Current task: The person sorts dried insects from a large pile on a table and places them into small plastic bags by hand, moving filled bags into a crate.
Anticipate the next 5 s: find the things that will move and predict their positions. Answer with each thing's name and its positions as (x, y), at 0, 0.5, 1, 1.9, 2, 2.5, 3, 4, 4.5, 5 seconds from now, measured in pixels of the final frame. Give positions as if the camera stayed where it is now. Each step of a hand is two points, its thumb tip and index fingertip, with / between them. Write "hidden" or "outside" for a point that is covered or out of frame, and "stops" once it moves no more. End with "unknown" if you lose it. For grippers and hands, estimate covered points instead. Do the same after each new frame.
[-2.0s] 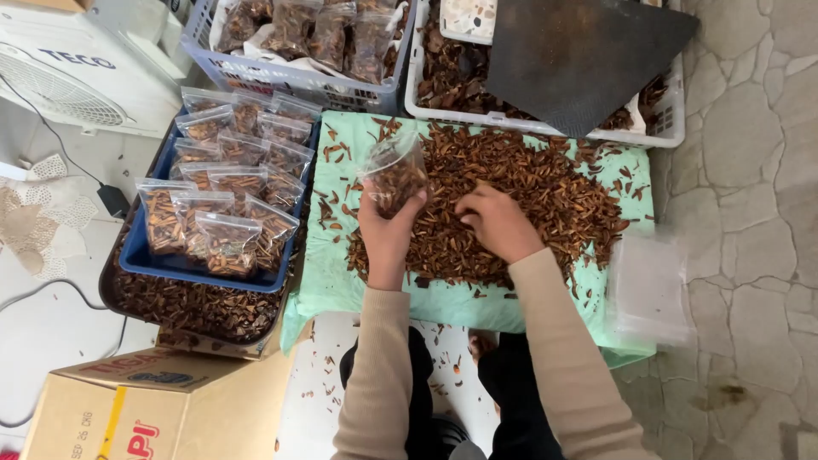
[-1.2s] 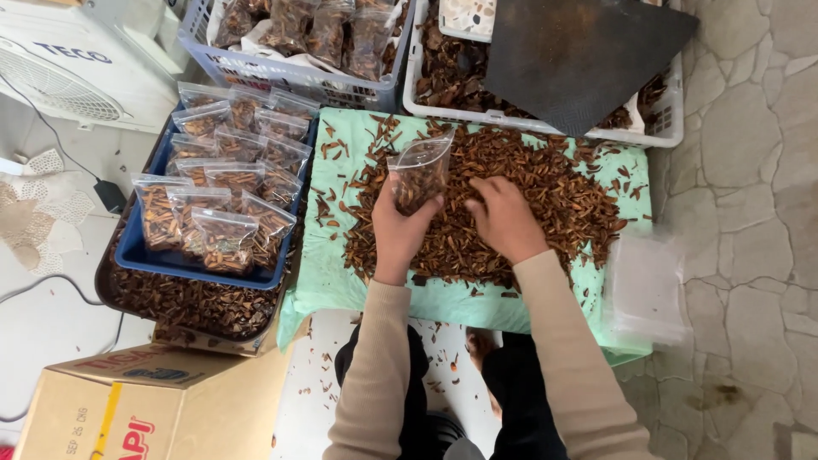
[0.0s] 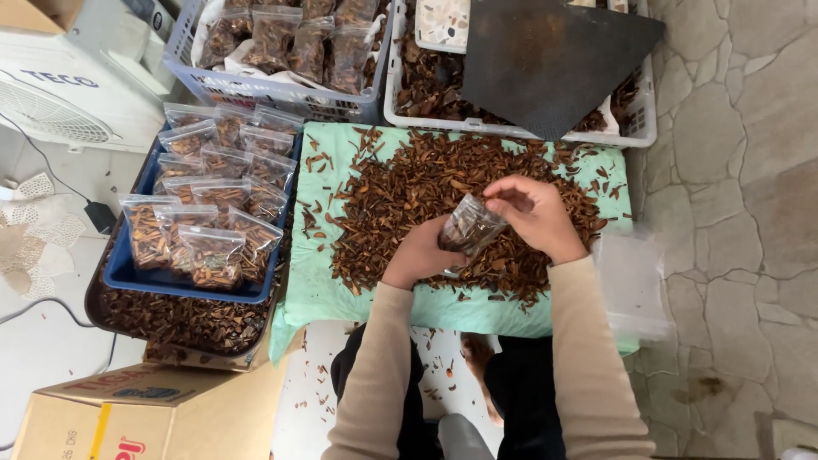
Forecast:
clear zip bag of dried insects: (470, 227) (474, 239) (467, 238) (366, 187) (359, 186) (373, 182) (387, 191) (365, 185) (370, 181) (380, 176)
left hand: (469, 261)/(467, 224) (472, 267)/(465, 242) (461, 266)/(463, 236) (399, 201)/(374, 183) (395, 196)/(376, 180) (401, 204)/(383, 185) (432, 211)/(407, 177) (408, 197)/(389, 179) (409, 196)/(393, 179) (415, 191)/(399, 174)
right hand: (490, 201)/(488, 193) (489, 218)/(483, 212) (489, 225)/(477, 219) (474, 187)/(471, 174) (458, 200)/(459, 176) (460, 214)/(462, 206) (468, 203)/(472, 202) (448, 197)/(449, 178) (425, 223)/(410, 215) (548, 176)/(551, 170)

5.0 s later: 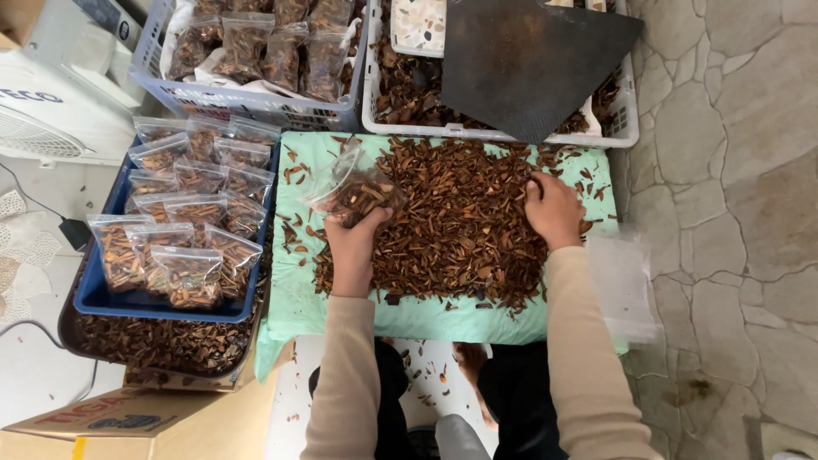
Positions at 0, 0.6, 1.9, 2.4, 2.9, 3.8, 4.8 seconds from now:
clear zip bag of dried insects: (355, 192) (354, 194) (450, 273) (456, 287) (450, 285) (390, 305) (471, 248)
left hand: (393, 207)/(376, 188) (392, 208)/(374, 188) (445, 311)/(445, 288) (444, 321)/(446, 300) (435, 322)/(434, 299) (390, 333)/(367, 329) (476, 278)/(476, 252)
right hand: (530, 182)/(533, 175) (440, 193)/(437, 174) (510, 250)/(501, 242) (474, 285)/(466, 279) (421, 224)/(417, 219) (386, 203)/(384, 200) (517, 236)/(510, 212)

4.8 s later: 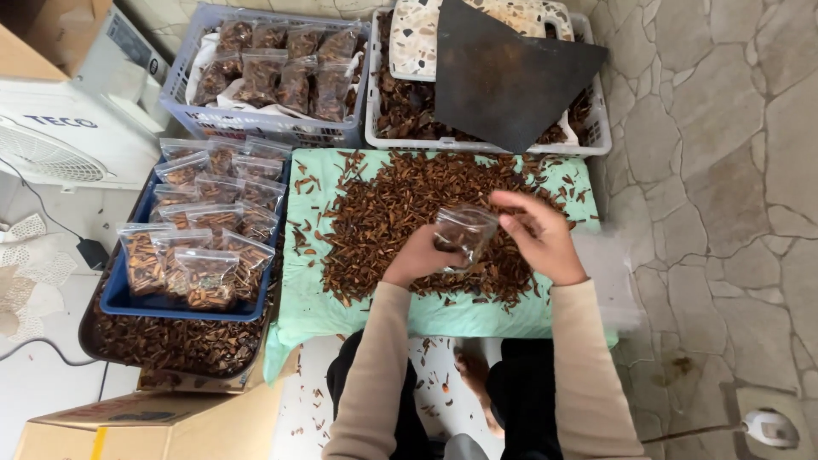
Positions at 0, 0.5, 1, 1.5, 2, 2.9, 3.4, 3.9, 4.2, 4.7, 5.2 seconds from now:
clear zip bag of dried insects: (463, 235) (350, 194) (363, 195) (372, 192) (383, 189) (378, 178) (374, 178) (375, 181) (371, 181) (377, 181) (384, 184)
left hand: (468, 261)/(467, 240) (371, 195)/(358, 191) (377, 202)/(362, 189) (384, 201)/(366, 184) (393, 198)/(380, 180) (394, 185)/(390, 180) (393, 184)/(388, 183) (391, 187)/(386, 179) (388, 187)/(382, 180) (394, 189)/(388, 187) (397, 196)/(389, 186)
right hand: (500, 215)/(493, 194) (490, 223)/(499, 210) (432, 236)/(398, 215) (532, 194)/(532, 178) (470, 200)/(469, 198) (539, 179)/(527, 171) (507, 189)/(504, 178) (468, 201)/(466, 197) (481, 191)/(480, 188) (465, 209)/(462, 202) (481, 202)/(477, 200)

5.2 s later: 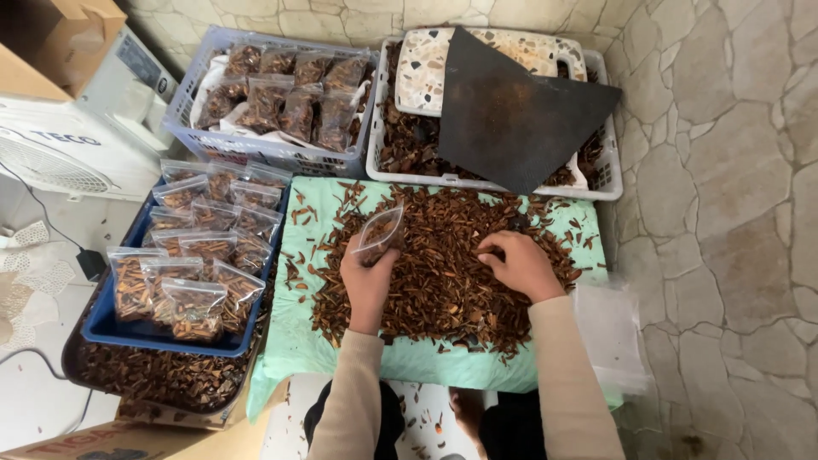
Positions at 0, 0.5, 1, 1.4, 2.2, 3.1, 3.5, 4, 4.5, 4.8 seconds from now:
clear zip bag of dried insects: (380, 235) (400, 270) (428, 310) (442, 320) (341, 279) (284, 273) (289, 267) (305, 280) (414, 321) (437, 329)
left hand: (392, 248)/(384, 238) (404, 284)/(398, 272) (433, 334)/(426, 317) (449, 344)/(442, 322) (367, 293)/(352, 273) (316, 269)/(300, 263) (318, 264)/(303, 258) (341, 289)/(321, 276) (443, 345)/(429, 323) (452, 352)/(446, 340)
right hand: (482, 255)/(479, 251) (503, 251)/(498, 246) (493, 274)/(490, 261) (451, 332)/(444, 325) (487, 307)/(482, 297) (358, 208)/(349, 205) (381, 218)/(378, 223) (441, 261)/(432, 250) (541, 335)/(537, 316) (502, 325)/(503, 312)

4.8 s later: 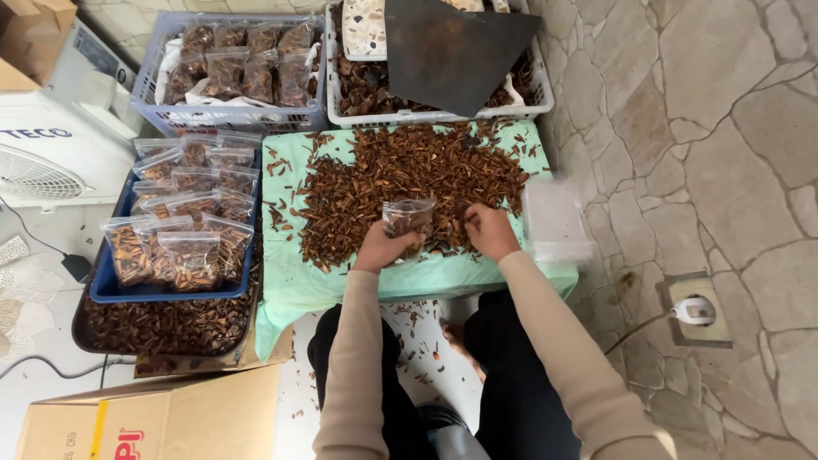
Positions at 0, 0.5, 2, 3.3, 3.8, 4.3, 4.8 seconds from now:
clear zip bag of dried insects: (408, 222) (390, 223) (407, 220) (423, 191) (419, 189) (432, 198) (432, 200)
left hand: (423, 238)/(417, 233) (405, 238)/(399, 235) (416, 237)/(413, 226) (442, 179)/(437, 180) (409, 160)/(414, 157) (427, 174)/(430, 173) (434, 180)/(433, 178)
right hand: (467, 225)/(467, 216) (447, 221)/(446, 210) (412, 197)/(404, 194) (435, 157)/(429, 157) (442, 157)/(435, 162) (443, 168)/(439, 175) (439, 171)/(436, 176)

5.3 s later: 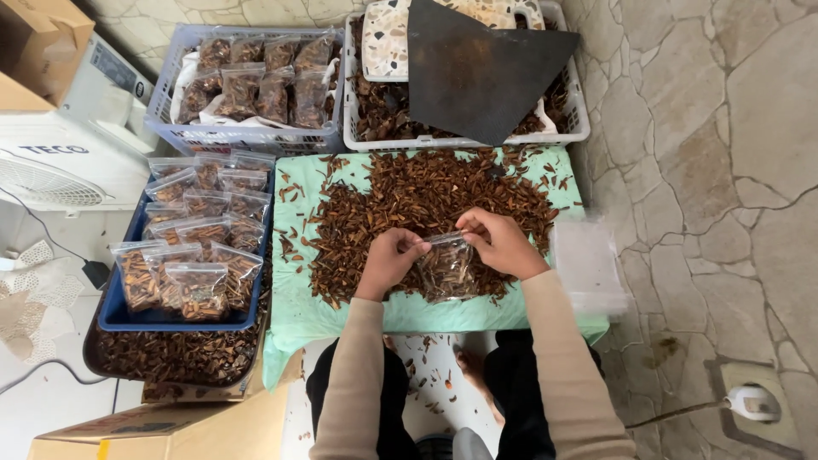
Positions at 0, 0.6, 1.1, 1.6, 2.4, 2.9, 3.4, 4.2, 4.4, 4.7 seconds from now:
clear zip bag of dried insects: (449, 266) (449, 262) (448, 268) (448, 267) (445, 269) (441, 259) (325, 297) (140, 284) stops
left hand: (428, 243)/(421, 245) (426, 240)/(428, 243) (432, 242)/(430, 247) (433, 241)/(429, 242) (433, 241)/(425, 246) (458, 310)/(439, 267) (356, 325)/(324, 278) (148, 316)/(138, 291) (134, 309)/(104, 294) (140, 310)/(148, 313)
right hand: (466, 233)/(458, 227) (466, 226)/(464, 224) (446, 237)/(449, 233) (441, 239)/(442, 235) (457, 237)/(469, 237) (473, 228)/(493, 222) (477, 248)/(477, 220) (424, 264)/(434, 219) (442, 248)/(453, 209) (499, 229)/(507, 209)

